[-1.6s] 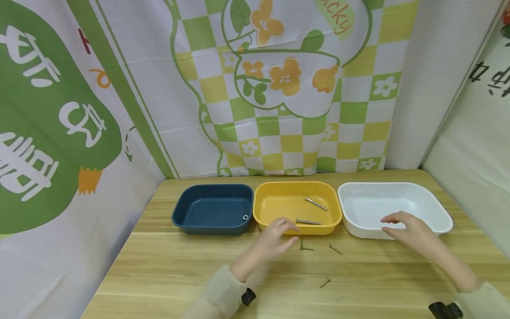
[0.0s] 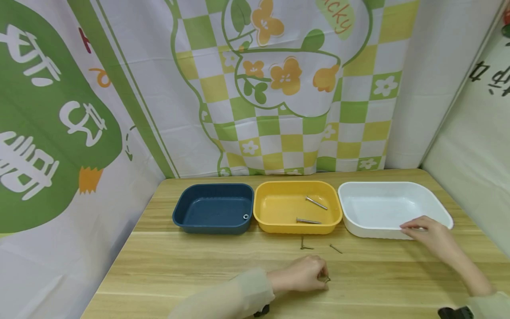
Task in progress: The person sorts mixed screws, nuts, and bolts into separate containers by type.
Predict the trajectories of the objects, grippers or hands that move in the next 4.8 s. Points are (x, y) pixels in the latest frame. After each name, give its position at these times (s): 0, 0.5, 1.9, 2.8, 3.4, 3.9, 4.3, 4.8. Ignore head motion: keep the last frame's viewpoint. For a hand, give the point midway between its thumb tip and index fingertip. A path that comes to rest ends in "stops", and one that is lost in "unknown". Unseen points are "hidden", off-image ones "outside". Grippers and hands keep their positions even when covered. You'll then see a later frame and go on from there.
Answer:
small dark screw: (328, 280) (328, 280) (332, 267) (335, 244) (341, 231) (347, 225) (352, 221) (355, 219)
left hand: (329, 280) (330, 280) (332, 266) (337, 244) (343, 231) (348, 224) (354, 220) (358, 219)

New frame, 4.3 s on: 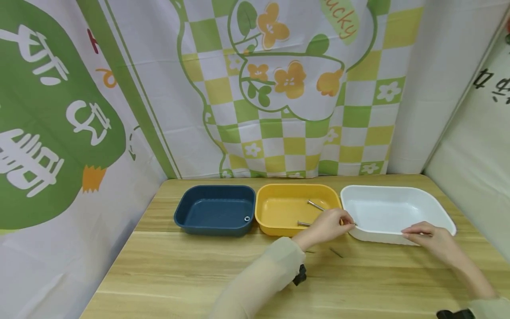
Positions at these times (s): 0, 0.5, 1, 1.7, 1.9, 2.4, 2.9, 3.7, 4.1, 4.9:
small dark screw: (355, 224) (358, 223) (363, 221) (366, 222) (362, 222) (352, 224) stops
left hand: (356, 225) (360, 223) (367, 222) (369, 222) (369, 222) (365, 225) (361, 230) (354, 243) (347, 250) (340, 255)

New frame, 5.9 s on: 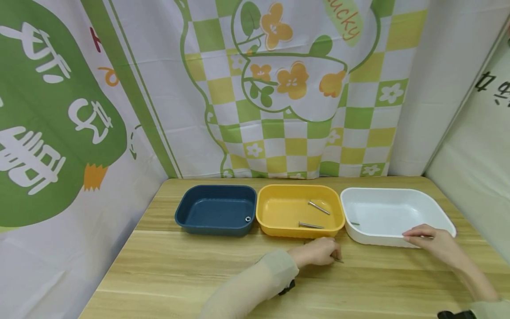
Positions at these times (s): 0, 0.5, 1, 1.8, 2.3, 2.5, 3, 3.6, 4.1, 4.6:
small dark screw: (339, 260) (340, 261) (341, 261) (347, 252) (354, 245) (356, 242) (362, 237) (363, 232) (366, 229) (367, 226)
left hand: (338, 258) (338, 258) (341, 261) (346, 251) (354, 243) (355, 241) (358, 235) (361, 230) (364, 227) (367, 225)

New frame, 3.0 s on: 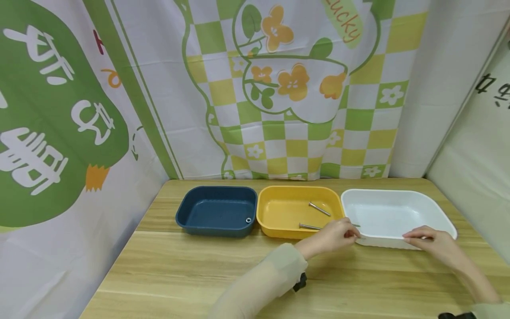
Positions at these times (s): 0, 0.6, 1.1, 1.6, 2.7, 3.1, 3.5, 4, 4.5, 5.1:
small dark screw: (362, 237) (364, 232) (366, 230) (368, 228) (360, 223) stops
left hand: (359, 236) (362, 231) (365, 229) (367, 226) (367, 232) (358, 239) (346, 243) (333, 248) (319, 253) (314, 253)

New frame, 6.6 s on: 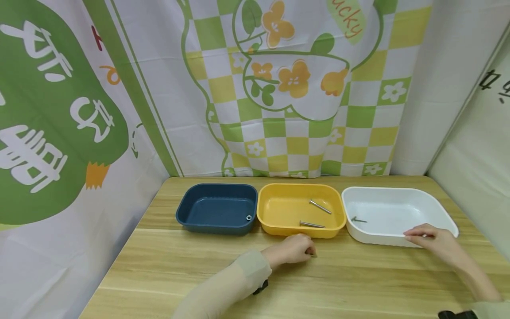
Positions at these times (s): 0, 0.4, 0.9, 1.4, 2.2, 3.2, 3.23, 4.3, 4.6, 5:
small dark screw: (313, 255) (320, 255) (328, 251) (336, 245) (350, 236) (362, 225) (362, 225) (368, 228) (364, 223) (360, 216)
left hand: (315, 253) (321, 251) (331, 249) (338, 244) (350, 234) (363, 226) (363, 226) (370, 225) (369, 226) (366, 229)

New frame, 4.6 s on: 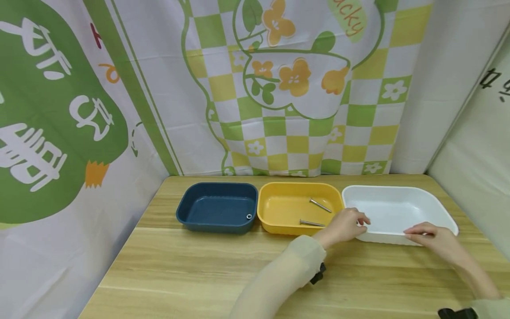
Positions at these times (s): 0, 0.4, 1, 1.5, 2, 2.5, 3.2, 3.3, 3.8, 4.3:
left hand: (369, 225) (367, 228) (355, 236) (339, 239) (324, 244) (313, 245) (309, 247) stops

